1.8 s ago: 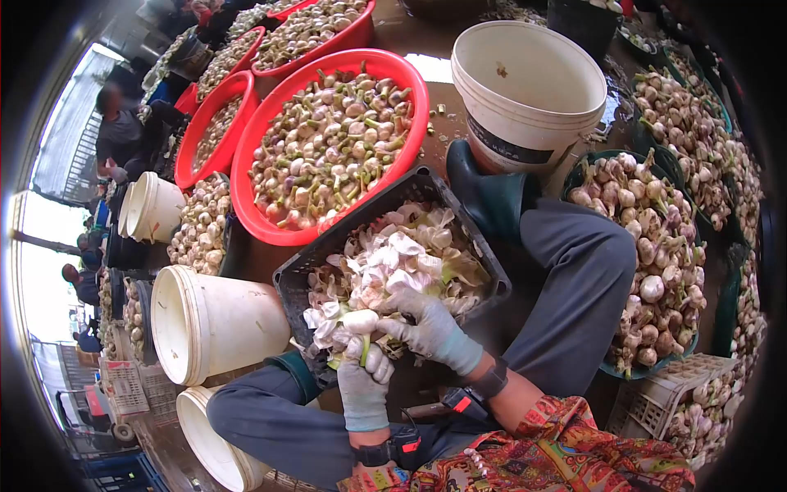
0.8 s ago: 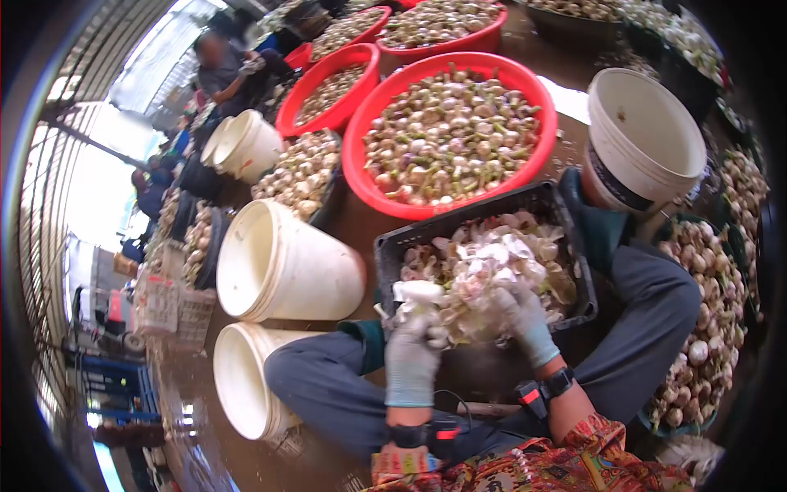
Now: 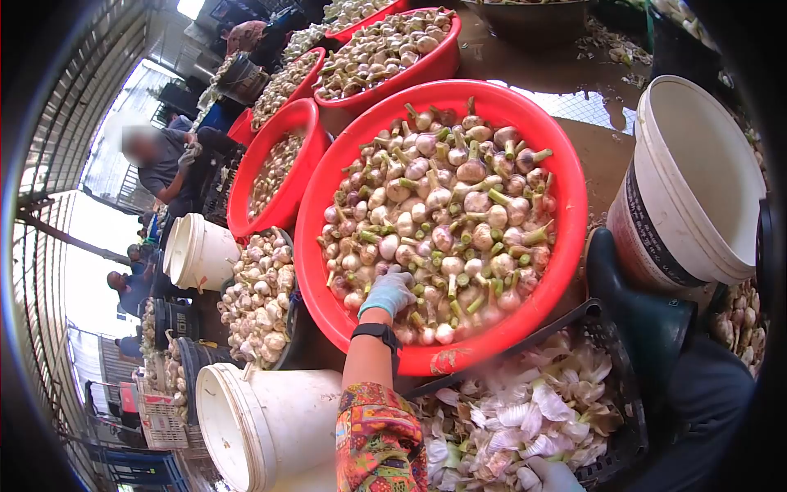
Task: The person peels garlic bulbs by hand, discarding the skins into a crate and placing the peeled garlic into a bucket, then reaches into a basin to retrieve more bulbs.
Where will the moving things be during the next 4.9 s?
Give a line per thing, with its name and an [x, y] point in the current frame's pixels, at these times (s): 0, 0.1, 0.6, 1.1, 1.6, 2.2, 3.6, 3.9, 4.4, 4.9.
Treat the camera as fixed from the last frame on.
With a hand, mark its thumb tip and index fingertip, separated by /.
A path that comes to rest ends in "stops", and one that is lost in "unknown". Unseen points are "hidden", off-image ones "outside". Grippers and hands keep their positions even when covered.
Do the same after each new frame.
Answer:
garlic bulb with green stem: hidden hidden [482, 470] outside outside outside outside outside outside outside
left hand: [410, 298]/[409, 282] [412, 307]/[409, 294] [461, 474]/[481, 442] outside outside outside outside outside outside outside
right hand: [524, 473]/[517, 471] [526, 474]/[518, 472] outside/[544, 480] outside outside outside [550, 481]/[560, 464] outside outside [591, 452]/[590, 455]

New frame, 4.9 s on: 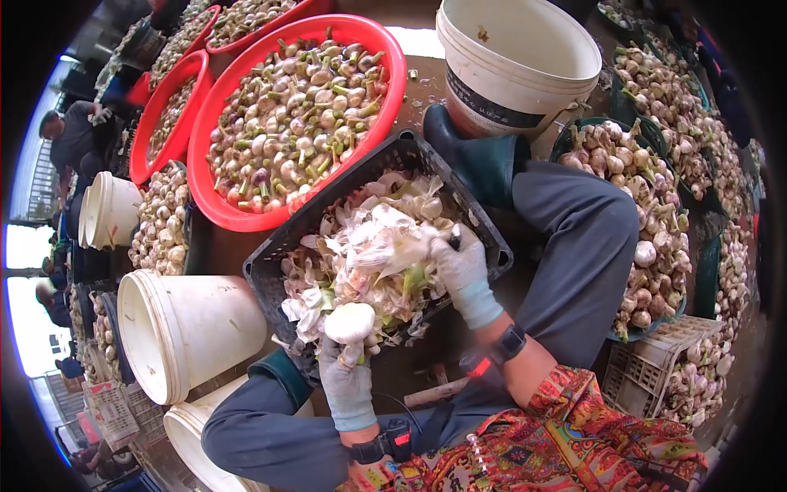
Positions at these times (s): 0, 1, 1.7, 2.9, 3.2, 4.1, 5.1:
pinkish garlic bulb with green stem: hidden hidden [265, 192] [367, 337] [371, 303] [348, 307] [380, 299]
left hand: [355, 342]/[347, 317] [227, 175]/[226, 171] [273, 184]/[265, 181] [364, 328]/[356, 316] [365, 334]/[350, 318] [350, 337]/[323, 320] [387, 326]/[385, 312]
right hand: [433, 240]/[433, 243] [392, 290]/[398, 288] [382, 277]/[380, 257] [383, 333]/[388, 325] [387, 299]/[389, 296] [357, 326]/[365, 287] [404, 275]/[406, 273]

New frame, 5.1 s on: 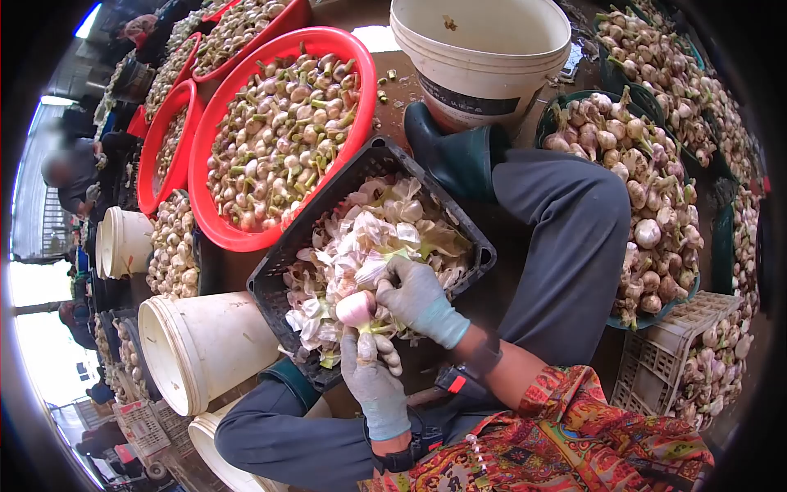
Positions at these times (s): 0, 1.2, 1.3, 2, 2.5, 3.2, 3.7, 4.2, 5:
pinkish garlic bulb with green stem: [357, 309] [342, 321] [281, 344] hidden hidden hidden hidden hidden hidden
garlic bulb with green stem: hidden hidden hidden hidden hidden [333, 326] [335, 347] [342, 347] [351, 334]
left hand: [362, 334]/[363, 320] [336, 349]/[345, 337] [284, 376]/[290, 363] [217, 187]/[217, 183] [265, 189]/[261, 187] [308, 327]/[327, 314] [312, 349]/[332, 334] [316, 342]/[337, 338] [351, 336]/[350, 315]
right hand: [379, 284]/[382, 281] [411, 241]/[413, 242] [392, 272]/[395, 267] [370, 292]/[366, 283] [362, 268]/[361, 270] [356, 332]/[349, 308] [356, 356]/[349, 336] [368, 337]/[369, 325] [358, 325]/[356, 319]

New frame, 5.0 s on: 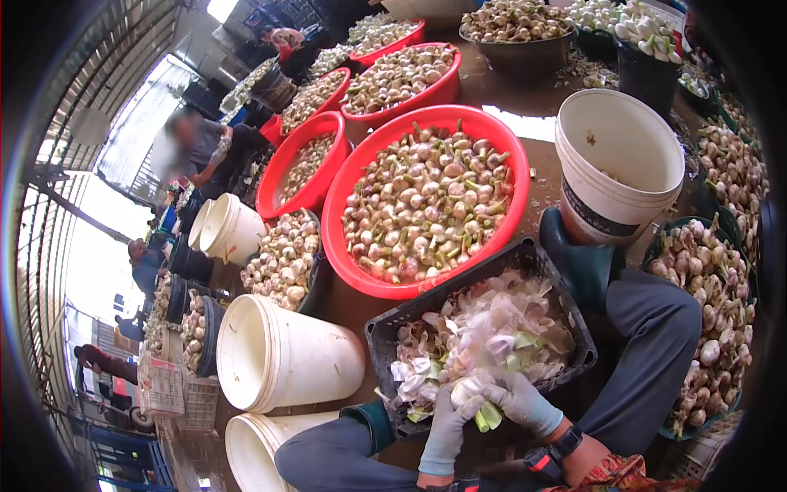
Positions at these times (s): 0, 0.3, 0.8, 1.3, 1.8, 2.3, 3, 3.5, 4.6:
garlic bulb with green stem: [470, 396] [464, 401] [448, 393] [472, 382] [422, 397] hidden hidden hidden hidden
garlic bulb with green stem: hidden hidden hidden hidden hidden hidden [451, 282] [445, 398] [456, 406]
left hand: [471, 398]/[469, 381] [478, 415]/[464, 387] [439, 405]/[443, 381] [469, 393]/[467, 383] [420, 418]/[430, 392] [281, 311]/[289, 296] [447, 288]/[448, 276] [423, 391]/[442, 386] [455, 406]/[455, 394]
right hand: [483, 389]/[477, 384] [488, 379]/[481, 374] [483, 387]/[489, 370] [487, 384]/[491, 378] [526, 341]/[527, 344] [484, 373]/[484, 367] [496, 340]/[487, 343] [471, 411]/[464, 391] [468, 397]/[475, 396]

